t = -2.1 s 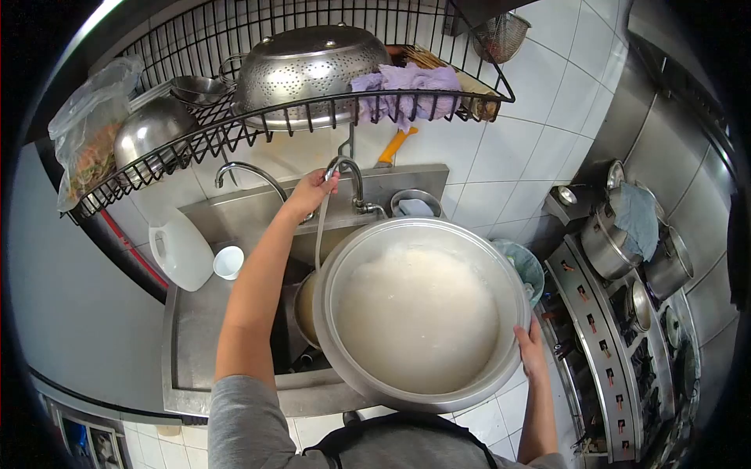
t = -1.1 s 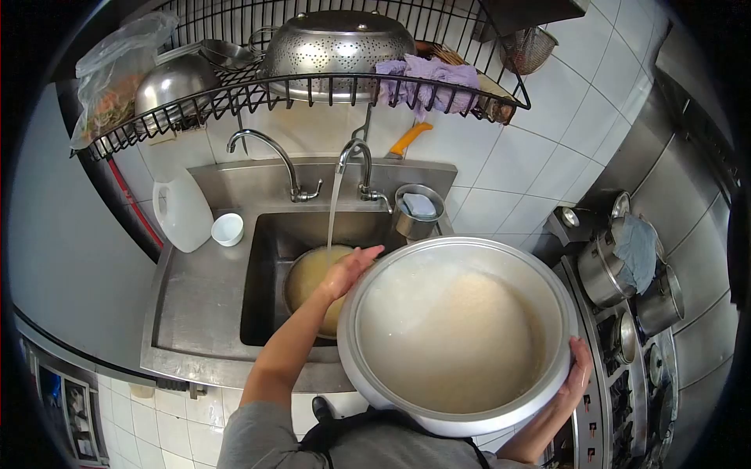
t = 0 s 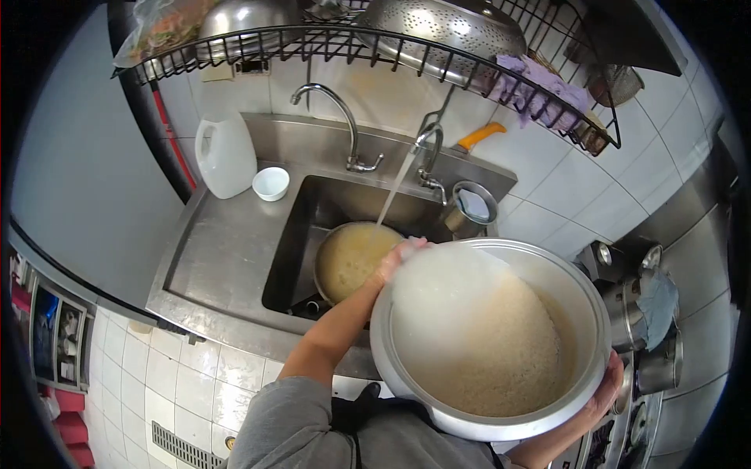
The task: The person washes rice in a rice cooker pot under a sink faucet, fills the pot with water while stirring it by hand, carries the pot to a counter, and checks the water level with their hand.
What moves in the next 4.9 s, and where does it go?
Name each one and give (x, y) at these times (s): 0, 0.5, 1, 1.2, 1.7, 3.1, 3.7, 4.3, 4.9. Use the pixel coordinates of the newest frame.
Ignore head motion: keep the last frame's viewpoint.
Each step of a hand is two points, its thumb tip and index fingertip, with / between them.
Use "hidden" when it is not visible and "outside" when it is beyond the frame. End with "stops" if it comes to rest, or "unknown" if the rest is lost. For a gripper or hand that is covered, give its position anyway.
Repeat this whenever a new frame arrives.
large metal rice cooker pot with rice: (490, 337) (488, 331) (484, 324) (483, 323) (480, 318) (472, 315) (451, 314) (461, 317) (457, 312)
chrome gooseneck faucet spout: (434, 129) (434, 129) (434, 129) (434, 129) (434, 129) (434, 129) (452, 145) (458, 138) (458, 138)
left hand: (411, 241)/(429, 242) (403, 242)/(420, 238) (405, 240)/(417, 244) (402, 241)/(419, 245) (399, 238)/(415, 243) (389, 228)/(402, 227) (468, 150)/(456, 159) (376, 329)/(346, 283) (379, 341)/(348, 288)
right hand: (619, 355)/(610, 342) (618, 343)/(611, 329) (617, 329)/(611, 315) (617, 327)/(610, 313) (617, 322)/(612, 307) (587, 335)/(580, 328) (520, 377)/(529, 362) (526, 367)/(559, 346) (378, 258)/(375, 257)

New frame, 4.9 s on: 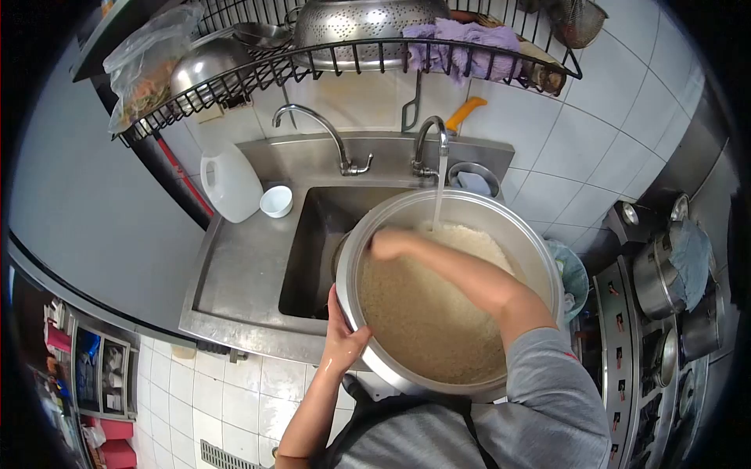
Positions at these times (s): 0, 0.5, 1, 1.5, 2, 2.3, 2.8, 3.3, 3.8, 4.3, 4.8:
left hand: (369, 329)/(337, 282) (369, 324)/(337, 279) (368, 319)/(339, 273) (368, 317)/(338, 274) (367, 317)/(337, 275) stops
right hand: (376, 253)/(375, 252) (421, 245)/(420, 251) (429, 168)/(435, 184) (407, 228)/(408, 227) (448, 303)/(427, 284) (416, 312)/(402, 287) (427, 237)/(426, 238) (461, 231)/(469, 235) (454, 355)/(455, 355) (420, 230)/(412, 221) (440, 296)/(442, 296)

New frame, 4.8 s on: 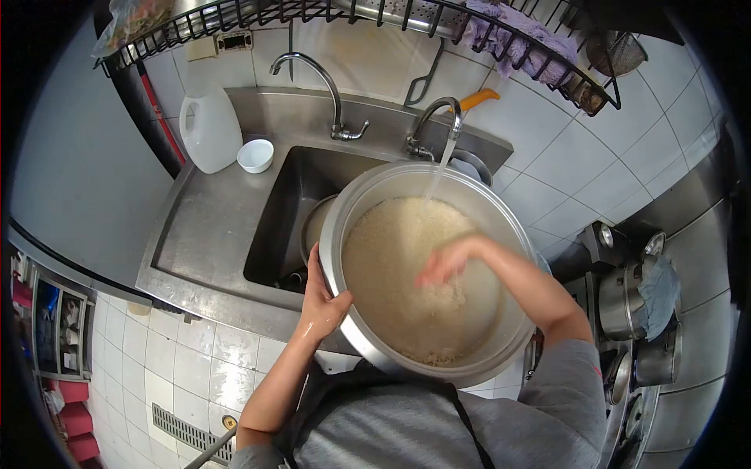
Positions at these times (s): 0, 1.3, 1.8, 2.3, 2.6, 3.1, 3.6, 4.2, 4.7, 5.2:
right hand: (424, 285)/(423, 283) (456, 232)/(455, 222) (425, 349)/(415, 352) (420, 219)/(408, 210) (387, 281)/(386, 254) (421, 314)/(412, 319) (385, 235)/(385, 217) (398, 348)/(391, 353) (385, 204)/(376, 210) (395, 285)/(406, 259)

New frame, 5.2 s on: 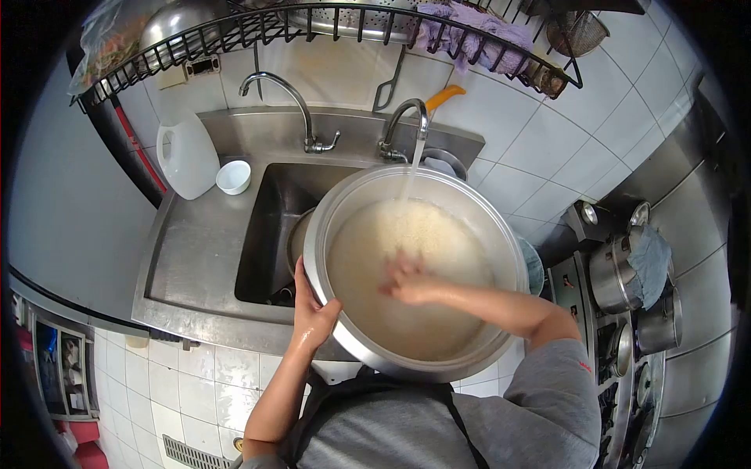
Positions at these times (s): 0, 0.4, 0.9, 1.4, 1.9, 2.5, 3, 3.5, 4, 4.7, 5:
left hand: (338, 299)/(304, 256) (340, 299)/(303, 255) (341, 299)/(305, 256) (339, 300)/(306, 255) (338, 300)/(307, 255) (339, 299)/(305, 255) (337, 300)/(305, 255) (339, 299)/(305, 255) (339, 302)/(307, 256) (335, 210)/(326, 190) (337, 240)/(314, 207)
right hand: (382, 288)/(390, 262) (423, 349)/(409, 354) (410, 214)/(406, 213) (459, 287)/(467, 257) (451, 359)/(452, 351) (394, 284)/(399, 252) (375, 333)/(371, 344) (389, 208)/(386, 205) (466, 188)/(470, 176) (517, 277)/(524, 275) (521, 312)/(525, 306)

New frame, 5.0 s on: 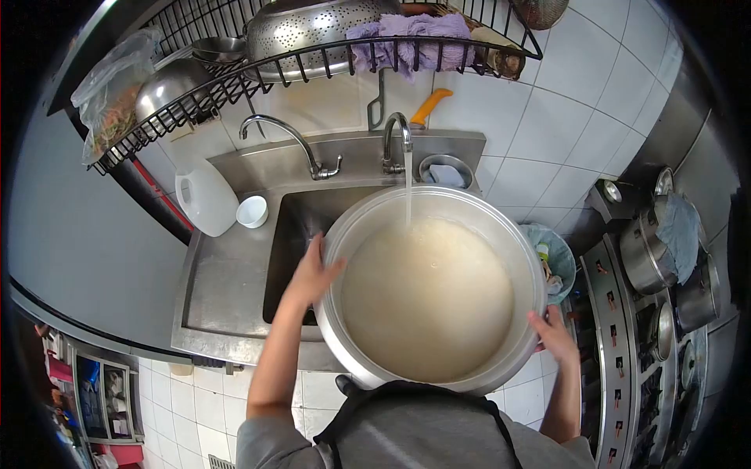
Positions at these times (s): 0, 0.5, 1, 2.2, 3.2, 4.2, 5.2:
left hand: (341, 259)/(318, 232) (355, 337)/(310, 298) (340, 241)/(316, 221) (330, 289)/(321, 252) (331, 287)/(320, 250) (331, 287)/(322, 252) (329, 287)/(323, 255)
right hand: (535, 310)/(542, 302) (491, 216)/(505, 212) (526, 313)/(530, 309) (525, 254)/(537, 260) (432, 203)/(438, 208) (492, 209)/(503, 210) (490, 210)/(505, 212)

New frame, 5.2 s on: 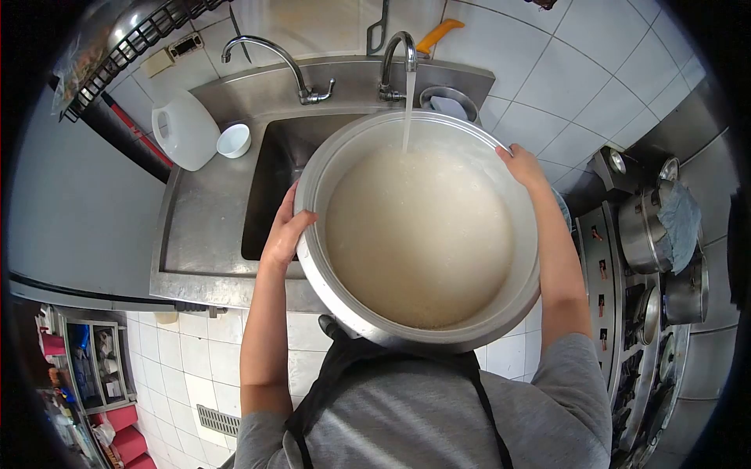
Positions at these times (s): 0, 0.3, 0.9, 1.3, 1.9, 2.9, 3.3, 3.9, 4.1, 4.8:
large metal rice cooker pot with rice: (418, 230) (409, 235) (319, 272) (267, 284) (259, 282) (266, 277) (256, 283) (247, 284) (250, 281) (353, 260)
left hand: (312, 216)/(308, 180) (298, 222)/(294, 191) (211, 277)/(210, 238) (193, 292)/(190, 248) (193, 294)/(191, 250) (194, 293)/(190, 249) (191, 293)/(190, 250) (190, 293)/(188, 250) (191, 293)/(187, 250) (239, 267)/(235, 219)
right hand: (497, 148)/(512, 153) (496, 159)/(507, 162) (429, 179)/(443, 165) (310, 187)/(318, 186) (271, 356)/(254, 339) (370, 248)/(375, 227) (347, 362)/(357, 328) (279, 264)/(293, 269) (270, 210)/(280, 202) (481, 174)/(495, 197)

